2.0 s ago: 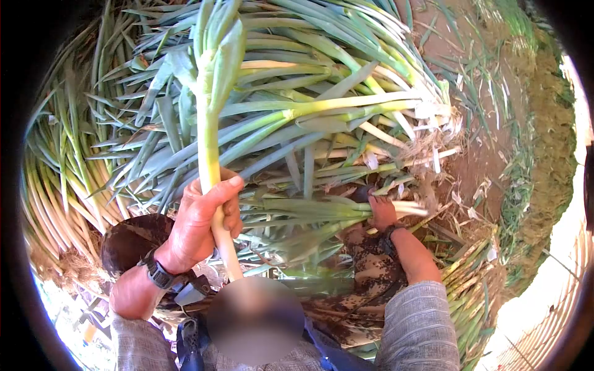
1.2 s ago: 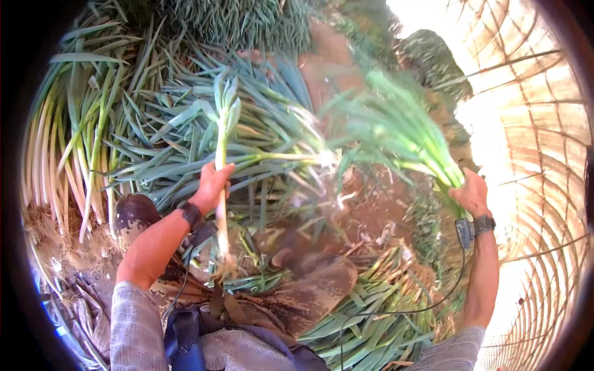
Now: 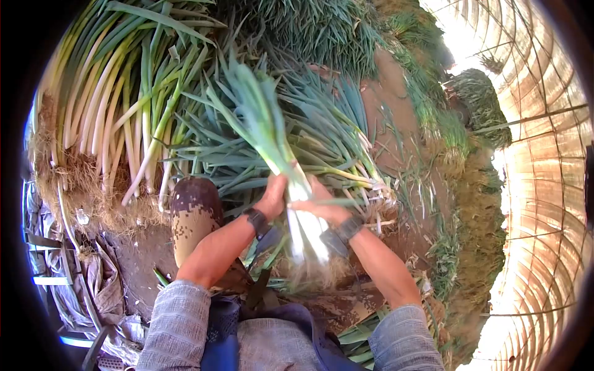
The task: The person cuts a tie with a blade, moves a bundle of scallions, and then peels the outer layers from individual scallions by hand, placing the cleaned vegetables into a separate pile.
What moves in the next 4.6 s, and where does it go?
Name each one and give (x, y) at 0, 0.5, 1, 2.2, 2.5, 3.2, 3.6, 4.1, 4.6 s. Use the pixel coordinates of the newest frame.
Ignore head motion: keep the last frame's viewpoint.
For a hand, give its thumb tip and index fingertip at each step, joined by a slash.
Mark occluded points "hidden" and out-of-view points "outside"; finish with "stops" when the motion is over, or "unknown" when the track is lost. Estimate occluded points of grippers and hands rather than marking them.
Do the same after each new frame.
single peeled scallion: (281, 174) (282, 172) (276, 159) hidden hidden hidden hidden hidden hidden
bunch of peeled scallions: (286, 167) (288, 167) (281, 154) (280, 155) (289, 154) (280, 154) (268, 157) (268, 158) (263, 155)
left hand: (291, 159)/(298, 164) (282, 148)/(298, 155) (280, 138)/(287, 141) (284, 138)/(288, 142) (282, 136)/(300, 145) (281, 150)/(299, 164) (271, 152)/(281, 162) (270, 161)/(278, 171) (267, 170)/(275, 178)
right hand: (292, 199)/(298, 177) (313, 195)/(306, 191) (342, 300)/(347, 298) (330, 307)/(332, 300) (335, 241)/(355, 218) (312, 202)/(315, 192) (305, 283)/(314, 281) (300, 255)/(306, 257) (288, 196)/(285, 193)

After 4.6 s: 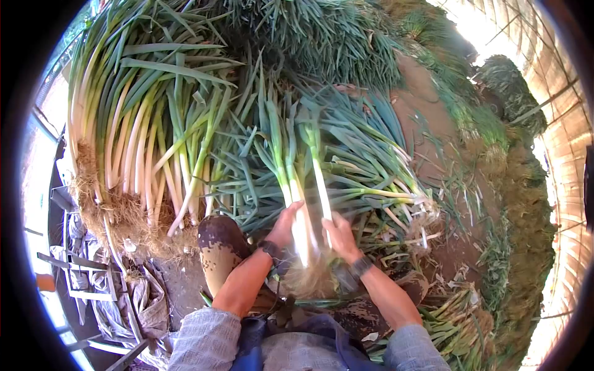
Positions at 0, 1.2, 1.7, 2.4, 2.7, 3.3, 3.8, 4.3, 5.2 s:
bunch of peeled scallions: (295, 185) (328, 182) (78, 39) (79, 73) (74, 77) hidden hidden hidden hidden
large bundle of unpeeled scallions: (348, 176) (348, 176) (348, 176) (348, 176) (348, 176) (348, 176) (348, 176) (369, 166) (355, 174)
left hand: (301, 199)/(309, 206) (296, 307)/(291, 256) (74, 67)/(66, 64) (82, 97)/(59, 89) (77, 100)/(55, 93) (255, 114)/(261, 111) (360, 202)/(358, 206) (371, 213)/(367, 216) (334, 210)/(328, 210)
right hand: (322, 222)/(320, 220) (369, 186)/(328, 146) (193, 185)/(190, 159) (296, 240)/(299, 228) (305, 249)/(307, 237) (369, 252)/(369, 249) (409, 210)/(416, 193) (397, 206)/(403, 188) (397, 203)/(404, 181)

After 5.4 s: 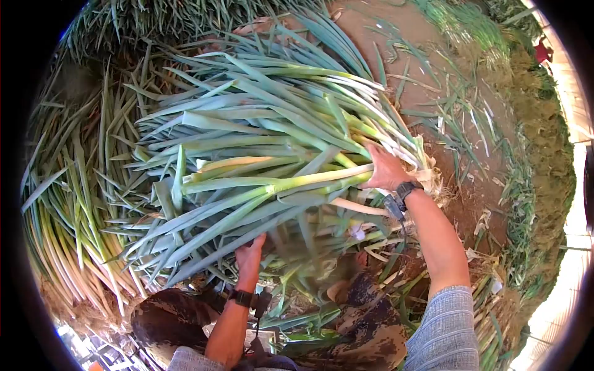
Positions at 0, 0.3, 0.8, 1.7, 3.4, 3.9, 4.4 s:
large bundle of unpeeled scallions: (278, 162) (277, 152) (343, 95) (334, 89) stops
bunch of thick unpeeled scallions: hidden hidden (281, 197) (272, 225) (314, 97) (309, 109) (309, 109)
bundle of leafy unpeeled scallions: hidden hidden hidden hidden (293, 190) (293, 190) (263, 202)
left hand: (258, 228)/(247, 221) (238, 203)/(241, 197) (321, 61)/(318, 65) (284, 265)/(289, 261) (296, 113)/(302, 99) (310, 243)/(313, 247) (265, 228)/(276, 226)
right hand: (362, 184)/(367, 139) (365, 179)/(374, 145) (423, 129)/(437, 118) (329, 228)/(322, 210) (365, 135)/(363, 131) (324, 216)/(318, 201) (310, 190)/(316, 169)

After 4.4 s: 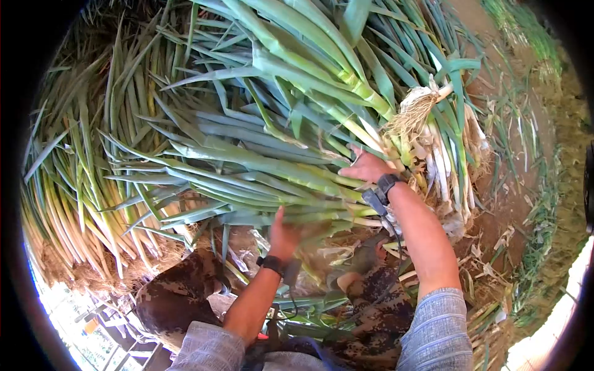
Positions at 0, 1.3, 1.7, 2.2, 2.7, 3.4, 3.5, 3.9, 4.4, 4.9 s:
bundle of leafy unpeeled scallions: (283, 181) (291, 161) (387, 73) (405, 66) (403, 79) (368, 88) stops
small bunch of scallions: hidden hidden hidden (367, 153) (367, 153) (304, 166) (293, 177) (298, 172) (301, 170) (294, 180)
left hand: (283, 204)/(296, 203) (300, 169)/(318, 161) (406, 67)/(403, 76) (409, 75)/(395, 70) (346, 157)/(343, 154) (305, 239)/(305, 236) (303, 244)/(303, 240) (303, 239)/(301, 235) (303, 240)/(303, 235) (298, 243)/(296, 238)
right hand: (343, 169)/(353, 145) (370, 165)/(373, 158) (471, 133)/(491, 110) (431, 132)/(449, 100) (436, 132)/(464, 104) (346, 206)/(354, 192) (331, 217)/(335, 205) (351, 182)/(364, 164) (347, 188)/(353, 167) (349, 207)/(357, 187)

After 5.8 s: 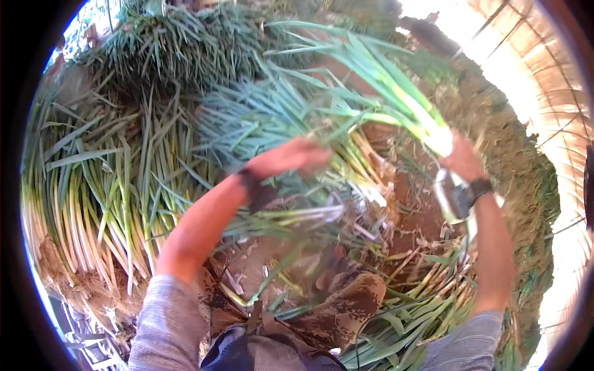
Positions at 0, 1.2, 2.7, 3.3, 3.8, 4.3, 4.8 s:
small bunch of scallions: (413, 116) (436, 231) (306, 216) (291, 212) (285, 205) (290, 203) (279, 187)
scallion leaf with pale sheath: hidden hidden hidden (306, 257) (302, 242) (376, 236) hidden
left hand: (318, 153)/(324, 149) (234, 241)/(239, 233) (310, 221)/(313, 226) (300, 209)/(311, 213) (292, 198)/(301, 201) (294, 197)/(293, 196) (276, 178)/(289, 183)
right hand: (440, 155)/(446, 134) (446, 244)/(459, 231) (311, 246)/(313, 239) (306, 238)/(307, 236) (311, 238)/(315, 242) (394, 256)/(398, 251) (297, 275)/(299, 262)

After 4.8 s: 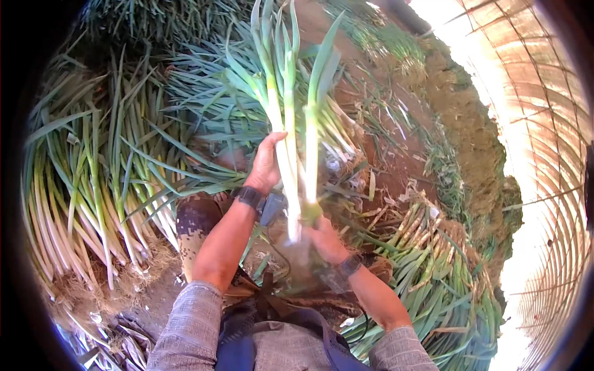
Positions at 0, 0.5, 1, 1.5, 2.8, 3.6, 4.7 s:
small bunch of scallions: (290, 134) (242, 171) (253, 168) (253, 154) (227, 161) (222, 164) (236, 181)
scallion leaf with green sheath: (311, 218) (326, 198) (287, 210) (288, 203) (377, 168) hidden hidden
left hand: (281, 127)/(292, 133) (251, 164)/(251, 169) (268, 167)/(268, 171) (269, 157)/(265, 159) (237, 152)/(238, 155) (237, 158)/(239, 163) (265, 201)/(276, 207)
right hand: (303, 228)/(302, 214) (342, 197)/(342, 189) (291, 220)/(294, 201) (283, 209)/(286, 194) (414, 179)/(413, 172) (339, 281)/(342, 280) (280, 206)/(276, 195)

